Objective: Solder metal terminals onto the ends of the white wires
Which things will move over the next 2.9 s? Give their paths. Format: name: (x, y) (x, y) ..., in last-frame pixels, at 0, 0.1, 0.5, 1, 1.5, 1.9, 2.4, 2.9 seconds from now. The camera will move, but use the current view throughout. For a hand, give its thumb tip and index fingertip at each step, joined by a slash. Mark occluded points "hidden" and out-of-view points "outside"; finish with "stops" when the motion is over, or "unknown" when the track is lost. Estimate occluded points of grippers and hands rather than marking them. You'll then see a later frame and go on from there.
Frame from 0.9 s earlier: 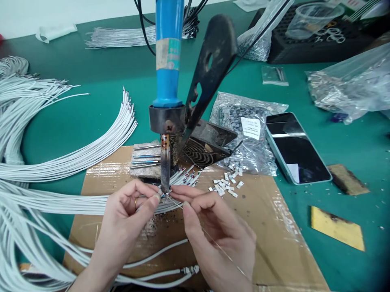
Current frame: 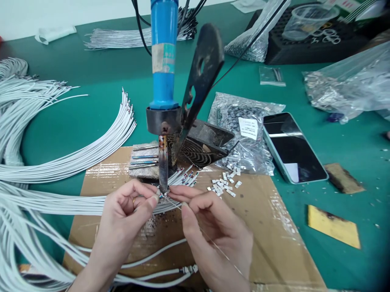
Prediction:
white wire: (140, 206) (140, 206) (140, 205) (140, 205) (139, 206) (139, 210) (159, 255) outside
left hand: (158, 194)/(154, 202) (158, 194)/(153, 203) (156, 194)/(152, 202) (157, 192)/(153, 202) (156, 195)/(153, 203) (157, 199)/(154, 207) (174, 250)/(176, 259) outside
right hand: (181, 203)/(183, 219) (182, 203)/(184, 219) (181, 204)/(182, 219) (181, 203)/(183, 219) (181, 204)/(183, 220) (193, 202)/(192, 213) unknown

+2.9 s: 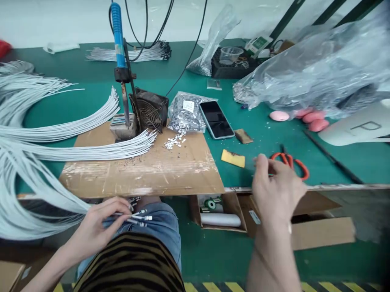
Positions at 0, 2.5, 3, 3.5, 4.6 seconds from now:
thin silver solder wire: hidden hidden hidden (193, 153) (145, 155)
white wire: hidden hidden (99, 158) (122, 172) (88, 156)
left hand: (128, 212)/(130, 220) (150, 195)/(150, 194) (97, 160)/(105, 159) (121, 176)/(128, 171) (124, 147)/(123, 162)

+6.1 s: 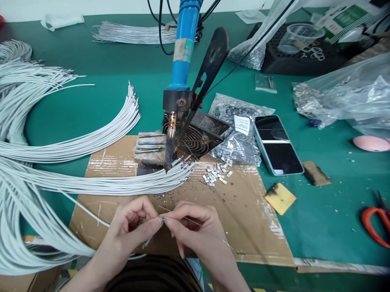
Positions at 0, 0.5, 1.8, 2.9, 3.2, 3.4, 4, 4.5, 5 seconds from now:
thin silver solder wire: (196, 225) (204, 229) (249, 220) (209, 214) (208, 216) (210, 214) (201, 225) (212, 218) (210, 224)
white wire: (108, 225) (111, 222) (107, 222) (106, 216) (107, 215) (106, 214) (109, 215) (104, 214) (108, 216)
small metal terminal: hidden hidden (210, 182) (175, 197) (169, 197) (171, 199) (165, 202) (185, 206) (171, 204)
left hand: (165, 213)/(153, 229) (162, 211)/(160, 228) (166, 205)/(159, 209) (166, 198)/(158, 201) (164, 199)/(159, 204) (164, 199)/(158, 203) (164, 197)/(157, 204) (163, 197)/(155, 203) (166, 203)/(162, 209)
right hand: (163, 217)/(162, 224) (167, 214)/(162, 222) (214, 182)/(215, 186) (176, 194)/(175, 195) (170, 194)/(168, 197) (171, 196)/(169, 199) (167, 203)/(160, 205) (185, 203)/(179, 202) (173, 201)/(167, 200)

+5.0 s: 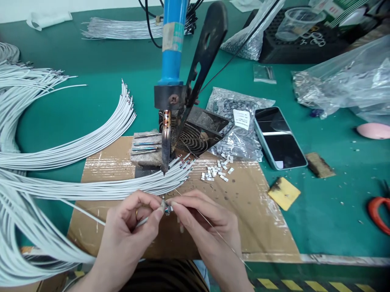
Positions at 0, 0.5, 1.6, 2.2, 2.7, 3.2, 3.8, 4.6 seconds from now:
thin silver solder wire: (212, 228) (210, 228) (196, 213) (199, 206) stops
white wire: (104, 225) (105, 223) (104, 217) (106, 206) (106, 203) stops
small metal terminal: (170, 208) (169, 208) (164, 184) (167, 176) stops
left hand: (165, 207)/(162, 213) (168, 208)/(161, 214) (160, 185)/(155, 192) (162, 178)/(158, 181) (162, 174)/(159, 179) (162, 175)/(159, 179) stops
right hand: (172, 205)/(165, 204) (173, 206)/(165, 204) (186, 191)/(184, 207) (180, 184)/(183, 198) (180, 183)/(185, 196) (181, 185)/(185, 199) (180, 185)/(183, 198) (180, 184)/(181, 196)

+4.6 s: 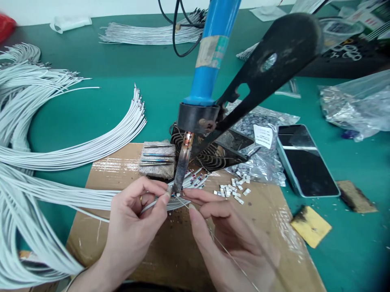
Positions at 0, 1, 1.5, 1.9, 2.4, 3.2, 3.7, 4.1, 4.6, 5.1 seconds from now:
thin silver solder wire: (218, 241) (219, 241) (220, 242) (219, 242) (220, 244) (218, 245) (218, 250) (292, 231) (296, 245) (268, 251)
white wire: hidden hidden hidden hidden (112, 229) hidden (112, 243) (112, 274) (108, 280) (108, 280)
white wire: hidden hidden hidden hidden hidden hidden hidden hidden (106, 207) (110, 277)
small metal terminal: (178, 195) (178, 194) (178, 195) (178, 195) (178, 196) (178, 197) (177, 201) (197, 279) hidden hidden
left hand: (169, 194)/(169, 200) (172, 195)/(170, 200) (168, 193)/(168, 200) (170, 193)/(170, 200) (169, 193)/(169, 201) (169, 198)/(169, 202) (170, 202)/(166, 209) (177, 258)/(178, 271) (114, 213)/(120, 211) outside
right hand: (192, 206)/(194, 222) (190, 205)/(194, 221) (190, 204)/(194, 222) (190, 205)/(192, 221) (189, 205)/(191, 220) (189, 207)/(188, 220) (188, 211)/(190, 223) (336, 233)/(277, 212) (311, 222)/(253, 214) (223, 199)/(222, 198)

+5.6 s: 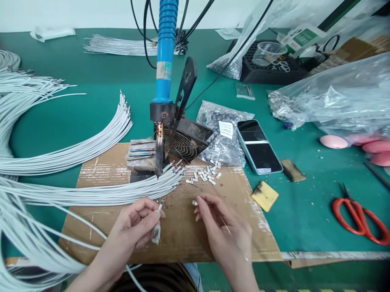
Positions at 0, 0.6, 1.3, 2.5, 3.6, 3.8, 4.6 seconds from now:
thin silver solder wire: (224, 223) (220, 228) (193, 240) (223, 215) (215, 229) (198, 248) (206, 251)
white wire: (97, 249) (116, 246) (103, 252) (93, 258) (85, 262) (88, 263) (92, 263)
small metal terminal: (195, 203) (181, 202) stops
left hand: (164, 206)/(162, 218) (180, 238)/(183, 248) (164, 221)/(158, 239) (158, 225)/(157, 248) (150, 231)/(149, 259) (153, 232)/(152, 253) (161, 237)/(155, 245)
right hand: (198, 198)/(195, 199) (193, 201)/(184, 206) (165, 215)/(159, 211) (193, 197)/(185, 204) (188, 216)/(179, 213) (161, 232)/(154, 227) (166, 236)/(159, 250)

